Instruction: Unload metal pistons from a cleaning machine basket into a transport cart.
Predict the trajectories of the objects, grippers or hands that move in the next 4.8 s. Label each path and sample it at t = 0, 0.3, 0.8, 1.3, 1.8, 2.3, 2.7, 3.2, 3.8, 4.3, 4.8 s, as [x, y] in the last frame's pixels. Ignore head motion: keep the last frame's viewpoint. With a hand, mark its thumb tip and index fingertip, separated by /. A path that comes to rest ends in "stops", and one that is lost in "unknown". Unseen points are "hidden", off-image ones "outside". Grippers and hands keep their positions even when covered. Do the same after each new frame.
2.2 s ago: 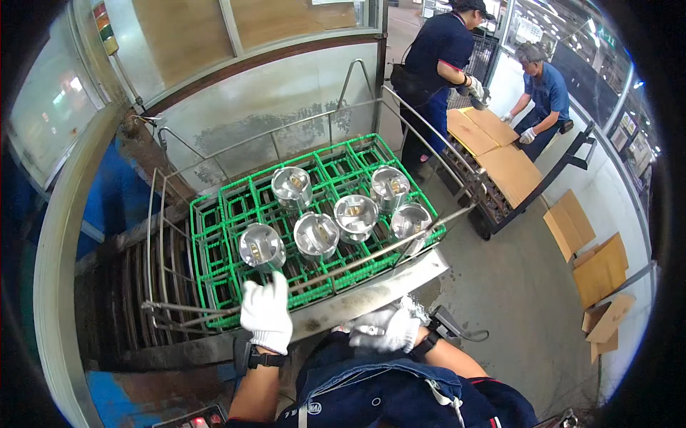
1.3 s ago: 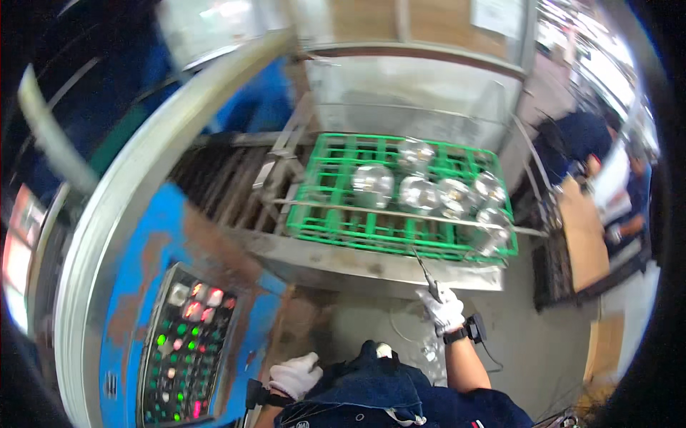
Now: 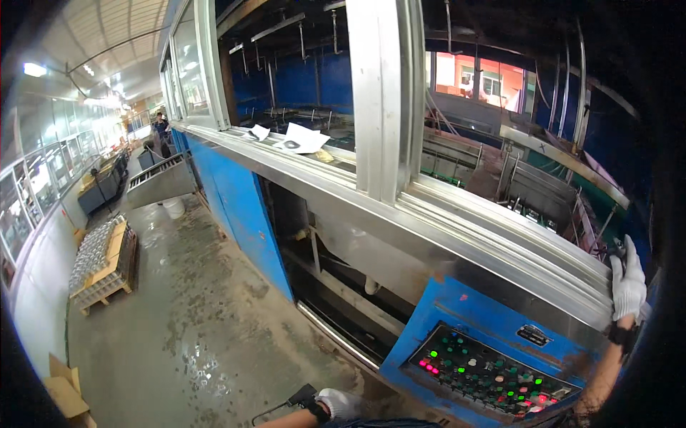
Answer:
silver air blow gun with hose: [621, 253] [623, 270] stops
left hand: [360, 412]/[363, 403] [377, 391]/[387, 375] [444, 375]/[441, 367] [449, 359]/[442, 358] [446, 360]/[439, 359] [444, 363]/[439, 359] [430, 367]/[433, 369] [426, 368]/[428, 371] [430, 371]/[432, 372] stops
right hand: [621, 259]/[630, 237] [582, 329]/[596, 309] [484, 379]/[474, 379] [482, 369]/[467, 372] [451, 386]/[446, 388] [455, 366]/[450, 367] [458, 368]/[454, 360] [458, 370]/[453, 359] [460, 367]/[455, 358] stops

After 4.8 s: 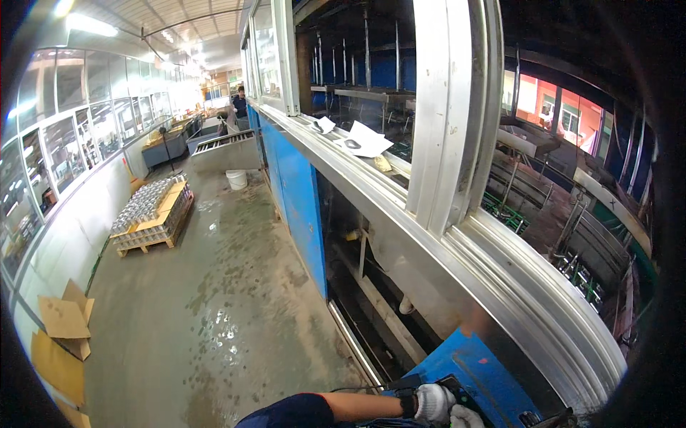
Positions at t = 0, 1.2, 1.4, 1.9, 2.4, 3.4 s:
left hand: [427, 415]/[430, 416] [437, 424]/[438, 423] [438, 423]/[439, 422] [447, 417]/[448, 417] [454, 410]/[457, 410] [439, 412]/[447, 412]
right hand: [457, 421]/[454, 409] [457, 422]/[452, 413] [456, 422]/[452, 413] [456, 420]/[452, 412] [455, 416]/[452, 410] [444, 408]/[448, 404]

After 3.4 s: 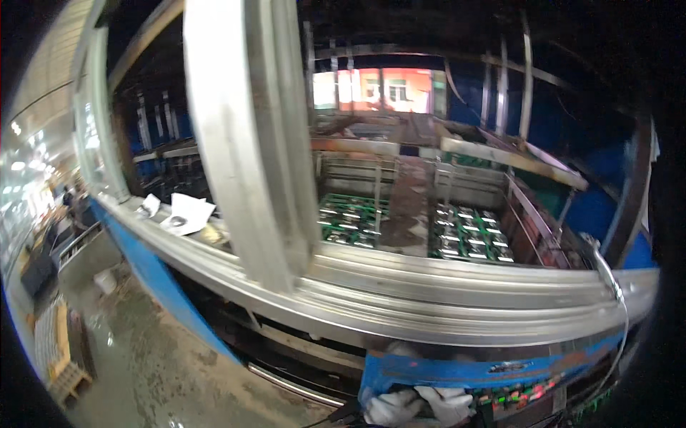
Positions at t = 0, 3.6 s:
left hand: [418, 406]/[425, 400] [428, 390]/[423, 386]

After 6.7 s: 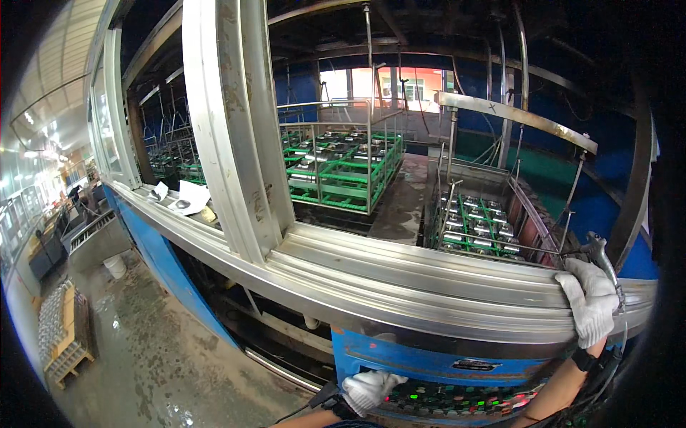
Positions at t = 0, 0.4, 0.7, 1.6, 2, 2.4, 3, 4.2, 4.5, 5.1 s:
left hand: [393, 382]/[400, 375] [401, 378]/[405, 376] [405, 380]/[400, 378] [404, 378]/[400, 378] [401, 379]/[404, 379] [388, 385]/[397, 377] [386, 393]/[388, 390] [388, 393]/[396, 378] [387, 394]/[395, 378] [345, 372]/[350, 360]
right hand: [566, 279]/[574, 265] [571, 284]/[575, 274] [575, 283]/[581, 267] [570, 279]/[573, 265] [576, 282]/[580, 272] [562, 282]/[571, 269] [561, 285]/[571, 270] [562, 285]/[573, 271] [559, 284]/[571, 270] [477, 269]/[496, 256]

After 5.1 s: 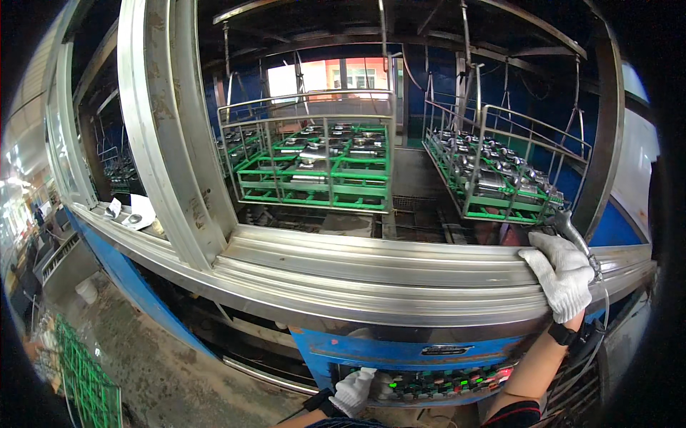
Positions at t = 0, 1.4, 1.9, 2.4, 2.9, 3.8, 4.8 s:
left hand: [369, 385]/[372, 371] [220, 334]/[231, 336] [216, 327]/[228, 334] [222, 337]/[235, 336] [220, 335]/[235, 336] [206, 309]/[212, 309] [194, 300]/[205, 305]
right hand: [529, 254]/[540, 238] [229, 231]/[250, 218] [231, 231]/[251, 218] [228, 228]/[249, 216] [216, 194]/[237, 179] [188, 98]/[215, 80] [186, 47]/[213, 28]

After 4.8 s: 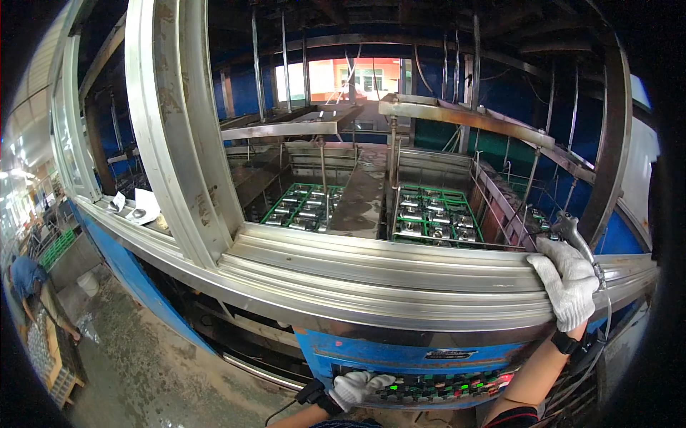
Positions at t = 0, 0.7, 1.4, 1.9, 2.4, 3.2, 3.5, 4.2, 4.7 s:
left hand: [378, 382]/[388, 382] [386, 380]/[390, 382] [355, 374]/[349, 383] [334, 371]/[332, 364] [377, 375]/[373, 378] [371, 371]/[375, 368] [375, 375]/[378, 374] [377, 374]/[378, 371] [375, 373]/[376, 367]
right hand: [537, 263]/[547, 246] [547, 304]/[560, 275] [478, 398]/[483, 402] [474, 382]/[473, 383] [487, 377]/[490, 369] [479, 370]/[481, 363] stops

